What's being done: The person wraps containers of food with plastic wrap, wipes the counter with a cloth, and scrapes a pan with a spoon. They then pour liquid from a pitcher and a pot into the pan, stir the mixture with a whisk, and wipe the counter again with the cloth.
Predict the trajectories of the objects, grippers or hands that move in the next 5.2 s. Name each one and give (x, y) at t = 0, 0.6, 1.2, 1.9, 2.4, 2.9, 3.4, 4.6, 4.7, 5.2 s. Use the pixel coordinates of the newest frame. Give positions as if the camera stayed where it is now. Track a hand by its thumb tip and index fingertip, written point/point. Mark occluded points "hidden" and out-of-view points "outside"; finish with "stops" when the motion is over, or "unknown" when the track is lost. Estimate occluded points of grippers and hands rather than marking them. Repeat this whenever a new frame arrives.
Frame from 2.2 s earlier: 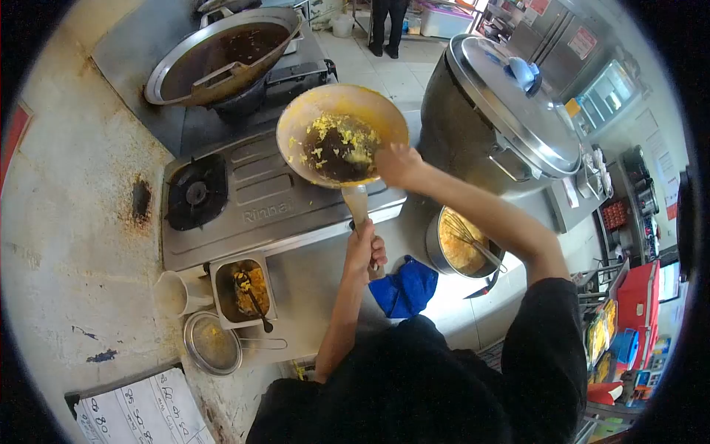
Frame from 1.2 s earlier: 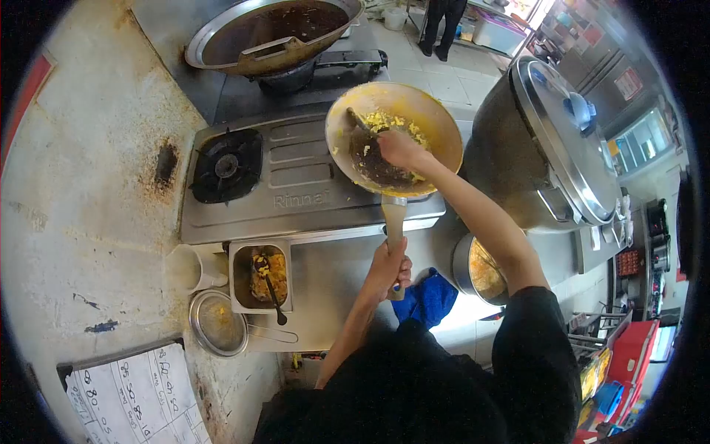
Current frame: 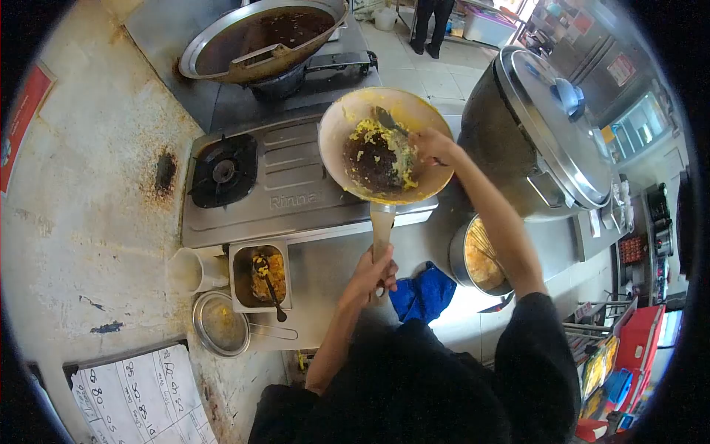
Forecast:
beige frying pan: (387, 147) (286, 199) (192, 330) (196, 334) (202, 323) (208, 325) (208, 323) (364, 130) (377, 128) (379, 126)
dark spatula: (397, 128) (338, 185) (253, 320) (230, 257) (267, 300) (259, 349) (263, 273) (495, 179) (498, 189) (340, 276)
left hand: (389, 241)/(387, 255) (303, 351)/(297, 340) (251, 442)/(243, 432) (236, 442)/(233, 434) (214, 435)/(212, 428) (209, 430)/(205, 422) (207, 429)/(205, 423) (344, 231)/(349, 225) (356, 220)/(362, 214) (308, 211)/(302, 206)
right hand: (409, 140)/(411, 147) (397, 206)/(376, 188) (293, 325)/(277, 317) (262, 238)/(243, 242) (307, 299)/(282, 295) (306, 345)/(281, 335) (303, 296)/(281, 280) (506, 230)/(508, 216) (508, 240)/(510, 227) (365, 292)/(359, 278)

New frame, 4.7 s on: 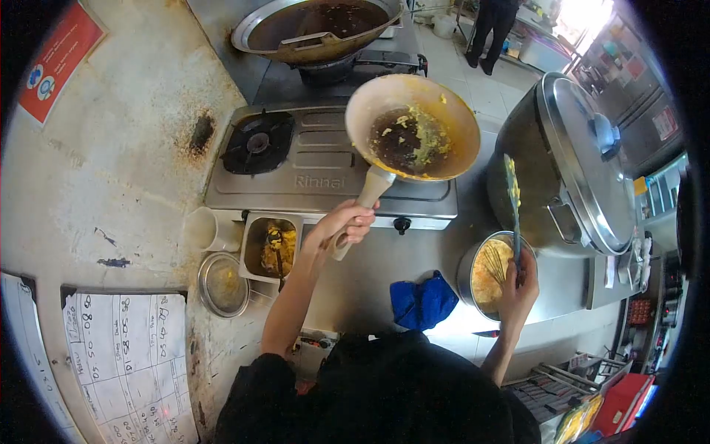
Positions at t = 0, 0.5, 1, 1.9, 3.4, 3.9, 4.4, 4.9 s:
beige frying pan: (412, 129) (414, 128) (414, 128) (414, 128) (414, 128) (418, 129) (452, 92) (428, 65)
dark spatula: (515, 211) (347, 263) (282, 266) stops
clear plastic pitcher: (214, 230) (214, 230) (208, 228) (332, 104) (337, 113) (330, 114) (208, 171) (186, 209)
left hand: (370, 210)/(377, 206) (327, 193)/(323, 188) (220, 235)/(228, 240) (365, 88)/(347, 81) (394, 106)/(374, 92) (328, 68)/(323, 83) (160, 169)/(167, 179) (167, 240)/(174, 247)
right hand: (514, 264)/(519, 251) (366, 284)/(363, 269) (320, 268)/(316, 256) (424, 307)/(431, 292) (366, 200)/(352, 208) (383, 193)/(379, 202) (477, 181)/(479, 189) (446, 187)/(437, 193)

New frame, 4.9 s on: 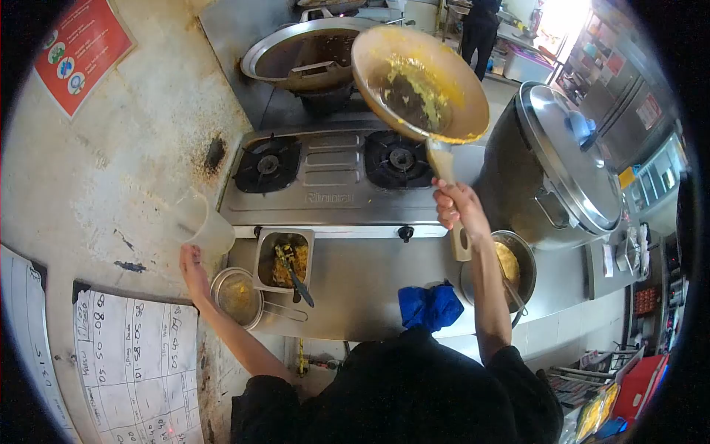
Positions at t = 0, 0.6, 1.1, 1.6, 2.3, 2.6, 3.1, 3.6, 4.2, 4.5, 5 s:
beige frying pan: (419, 87) (409, 144) stops
clear plastic pitcher: (202, 223) (210, 240) (222, 237) (222, 237) (226, 238) (222, 245) stops
metal whisk: (513, 292) (513, 292) (513, 292) (513, 292) (513, 292) (499, 274) (499, 289) (502, 268) (496, 292) (516, 271) (512, 263)
left hand: (186, 246)/(193, 255) (197, 261)/(204, 264) (210, 256)/(216, 258) (205, 259)/(213, 258) (240, 250)/(241, 254) (232, 254)/(232, 259) (470, 278)/(464, 275) (478, 268)/(475, 264) (479, 266)/(476, 266) (475, 261)/(472, 261) (477, 257)/(474, 256)
right hand: (442, 180)/(436, 187) (399, 212)/(401, 219) (403, 224)/(407, 231) (408, 240)/(408, 234) (406, 253)/(415, 247) (484, 284)/(493, 284) (511, 301)/(514, 301) (522, 287)/(521, 284) (514, 299)/(516, 299) (539, 274)/(544, 274) (542, 257)/(539, 260)

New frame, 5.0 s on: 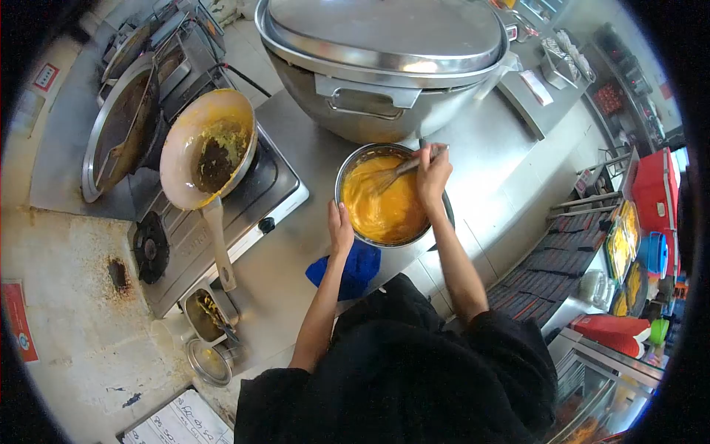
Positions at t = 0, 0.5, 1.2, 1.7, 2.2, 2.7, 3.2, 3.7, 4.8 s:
metal mixing pot: (386, 195) (385, 195) (388, 195) (331, 203) (258, 143) (241, 90) (170, 84) (136, 100) (204, 157)
metal whisk: (404, 169) (398, 192) (412, 190) (375, 187) (257, 80) (216, 60) (156, 93) (110, 123) (225, 118)
left hand: (341, 203)/(343, 200) (340, 202)/(342, 199) (342, 206)/(349, 199) (264, 226)/(281, 211) (196, 177)/(216, 158) (205, 157)/(228, 130) (171, 143)/(178, 115) (147, 152)/(145, 125) (157, 193)/(168, 182)
right hand: (419, 151)/(421, 155) (438, 158)/(434, 163) (437, 165)/(430, 166) (370, 146)/(368, 162) (188, 69)/(208, 76) (142, 77)/(159, 72) (94, 132)/(105, 113) (81, 167)/(86, 147) (213, 103)/(246, 80)

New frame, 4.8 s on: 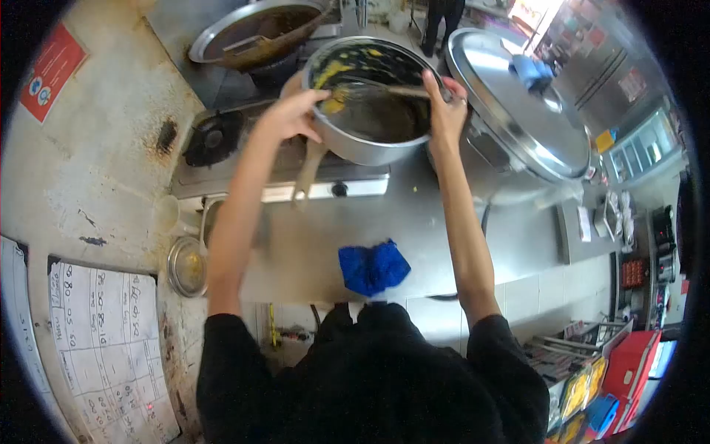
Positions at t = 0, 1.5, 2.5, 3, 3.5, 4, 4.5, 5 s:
metal mixing pot: (369, 100) (143, 277) (152, 332) (149, 327) (151, 307) (170, 305) (155, 299) (196, 250)
metal whisk: (388, 90) (141, 325) (164, 370) (163, 364) (161, 340) (160, 337) (159, 333) (189, 280)
blue cloth: (374, 268) (417, 193) (269, 159) (334, 170) (368, 226) (407, 141) (418, 198) (456, 383)
left hand: (330, 89)/(326, 92) (148, 330)/(146, 326) (156, 386)/(159, 376) (163, 374)/(160, 368) (163, 354)/(161, 350) (171, 315)/(168, 323) (156, 349)/(159, 344) (173, 301)/(176, 288)
right hand: (428, 76)/(442, 81) (420, 191)/(422, 185) (251, 163)/(255, 146) (325, 179)/(326, 160) (362, 232)/(359, 215) (398, 144)/(398, 131) (412, 210)/(419, 193) (470, 374)/(471, 375)

